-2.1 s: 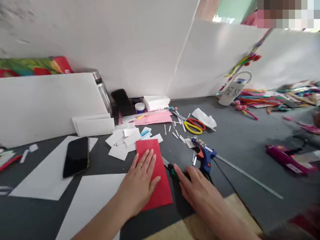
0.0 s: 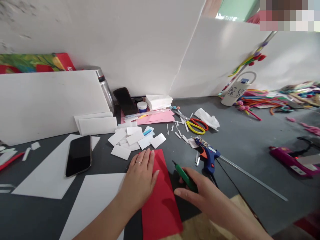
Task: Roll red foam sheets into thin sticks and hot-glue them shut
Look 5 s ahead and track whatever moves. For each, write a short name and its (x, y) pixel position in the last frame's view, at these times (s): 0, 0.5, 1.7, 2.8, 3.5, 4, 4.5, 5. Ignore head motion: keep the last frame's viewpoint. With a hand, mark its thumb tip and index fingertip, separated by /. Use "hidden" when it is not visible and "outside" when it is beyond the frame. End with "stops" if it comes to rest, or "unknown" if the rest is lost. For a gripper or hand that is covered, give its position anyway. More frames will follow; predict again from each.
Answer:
green utility knife: (185, 177) (182, 176) (186, 153) (178, 163) (195, 148) (170, 132) (176, 137) (175, 168)
red foam sheet: (160, 195) (159, 190) (139, 147) (109, 144) stops
red foam sheet: hidden hidden (159, 198) (164, 140) (168, 146) (171, 149) (155, 141) (137, 143)
left hand: (157, 170)/(155, 153) (152, 164)/(149, 149) (115, 140)/(109, 129) (149, 170)/(156, 152) (141, 149)/(147, 148) (141, 149)/(148, 149) (149, 154)/(156, 149) (134, 145)/(137, 144)
right hand: (177, 187)/(176, 173) (169, 180)/(172, 175) (177, 159)/(177, 153) (182, 168)/(178, 162) (183, 151)/(187, 150) (170, 146)/(173, 138) (163, 134)/(171, 132) (167, 174)/(175, 174)

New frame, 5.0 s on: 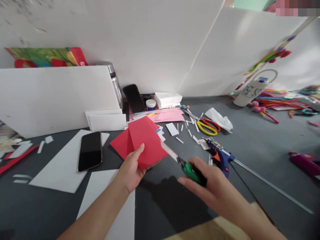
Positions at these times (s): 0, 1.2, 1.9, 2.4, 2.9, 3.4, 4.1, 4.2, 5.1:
green utility knife: (190, 171) (194, 179) (192, 179) (195, 181) (194, 179) (187, 181) (186, 193) (187, 195) (190, 186)
red foam sheet: (147, 141) (146, 141) (147, 142) (147, 142) (148, 142) (154, 151) (157, 152) stops
left hand: (145, 144)/(147, 143) (144, 144)/(144, 141) (146, 144)/(147, 141) (145, 145)/(145, 141) (149, 146)/(152, 145) (164, 161)/(161, 154) (168, 170)/(171, 153) (168, 173)/(171, 156) (169, 176)/(172, 156)
right hand: (181, 176)/(190, 177) (193, 186)/(193, 181) (192, 185)/(192, 179) (194, 187)/(195, 182) (193, 184)/(194, 180) (194, 187)/(182, 163) (192, 199)/(181, 174) (194, 202)/(183, 175) (195, 195)/(189, 176)

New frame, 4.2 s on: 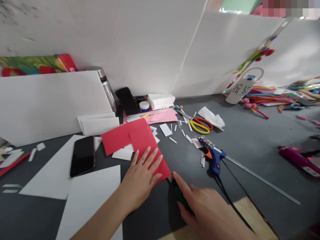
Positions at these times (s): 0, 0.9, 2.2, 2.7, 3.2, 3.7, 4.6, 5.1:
green utility knife: (180, 194) (184, 184) (178, 192) (172, 174) (175, 183) (173, 177) (171, 129) (180, 141)
red foam sheet: (150, 153) (150, 152) (155, 184) (155, 184) (154, 192) (155, 196) (155, 191) (155, 191)
left hand: (161, 173)/(164, 156) (161, 176)/(164, 156) (163, 180)/(161, 154) (163, 179)/(161, 154) (157, 167)/(159, 149) (165, 179)/(164, 156) (164, 174)/(160, 154) (164, 172)/(160, 154)
right hand: (186, 201)/(176, 174) (188, 194)/(182, 176) (187, 201)/(178, 182) (178, 181)/(173, 166) (183, 191)/(175, 174) (180, 183)/(175, 169) (174, 136)/(175, 136) (177, 127)/(175, 135)

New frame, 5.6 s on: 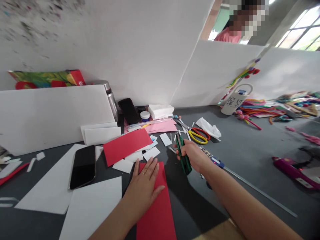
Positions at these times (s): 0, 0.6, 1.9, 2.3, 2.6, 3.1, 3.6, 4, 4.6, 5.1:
green utility knife: (183, 155) (181, 146) stops
red foam sheet: (127, 146) (127, 146) (121, 146) (123, 146) (99, 122) (111, 106) (138, 141) (156, 166) (142, 187) (137, 190)
red foam sheet: (156, 204) (157, 206) (152, 132) (151, 132) (146, 134) (149, 138) stops
black smartphone with light rim: (83, 167) (83, 167) (83, 167) (83, 167) (83, 167) (83, 167) (83, 167) (83, 167) (89, 152) (94, 130)
white rectangular sheet: (93, 209) (93, 209) (93, 209) (79, 206) (82, 205) (77, 212) (66, 218) (70, 213) stops
left hand: (164, 184)/(160, 165) (154, 174)/(157, 159) (121, 151)/(111, 137) (127, 156)/(121, 135) (110, 134)/(87, 124) (126, 134)/(109, 116) unknown
right hand: (180, 152)/(177, 145) (167, 183)/(165, 167) (152, 128)/(144, 124) (153, 126)/(148, 120) (147, 128)/(142, 122) (117, 216)/(115, 199) outside/(112, 238) (157, 157)/(155, 152) (144, 174)/(140, 175) (140, 183)/(136, 183)

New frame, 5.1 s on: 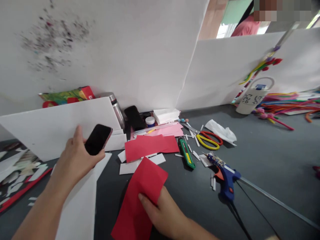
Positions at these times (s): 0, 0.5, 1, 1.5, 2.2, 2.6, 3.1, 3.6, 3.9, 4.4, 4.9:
red foam sheet: (139, 200) (140, 199) (140, 200) (147, 198) (155, 168) (148, 168) (163, 156) (159, 165) (150, 165) (161, 179) (164, 184)
black smartphone with light rim: (98, 140) (86, 159) (99, 159) (93, 165) stops
left hand: (104, 148)/(79, 125) (91, 164)/(73, 139) (95, 166)/(91, 146) (145, 167)/(142, 155) (140, 172)/(142, 161) (128, 168)/(130, 163) (155, 202)/(160, 183) (138, 174)/(136, 160) (131, 169)/(127, 156) (156, 196)/(151, 186) (156, 203)/(154, 204)
right hand: (141, 193)/(137, 192) (140, 192)/(137, 193) (139, 190)/(137, 192) (149, 179)/(145, 172) (172, 152)/(172, 152) (174, 151)/(174, 154) (162, 164)/(157, 158) (162, 161)/(158, 158) (177, 151)/(179, 152) (183, 174)/(174, 168) (175, 205)/(169, 201)

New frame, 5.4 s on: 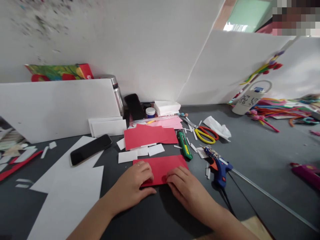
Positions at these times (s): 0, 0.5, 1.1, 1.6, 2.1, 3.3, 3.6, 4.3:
red foam sheet: (161, 170) (155, 169) (154, 169) (154, 170) (154, 169) (152, 170) stops
left hand: (156, 189)/(150, 186) (149, 188)/(146, 186) (149, 185)/(145, 187) (152, 185)/(146, 187) (150, 184)/(146, 187) (140, 189)/(138, 189) (139, 189)/(138, 190) (130, 187)/(126, 190)
right hand: (170, 182)/(165, 184) (166, 179)/(164, 184) (163, 180)/(162, 184) (163, 181)/(161, 184) (163, 180)/(161, 184) (157, 182)/(161, 182) stops

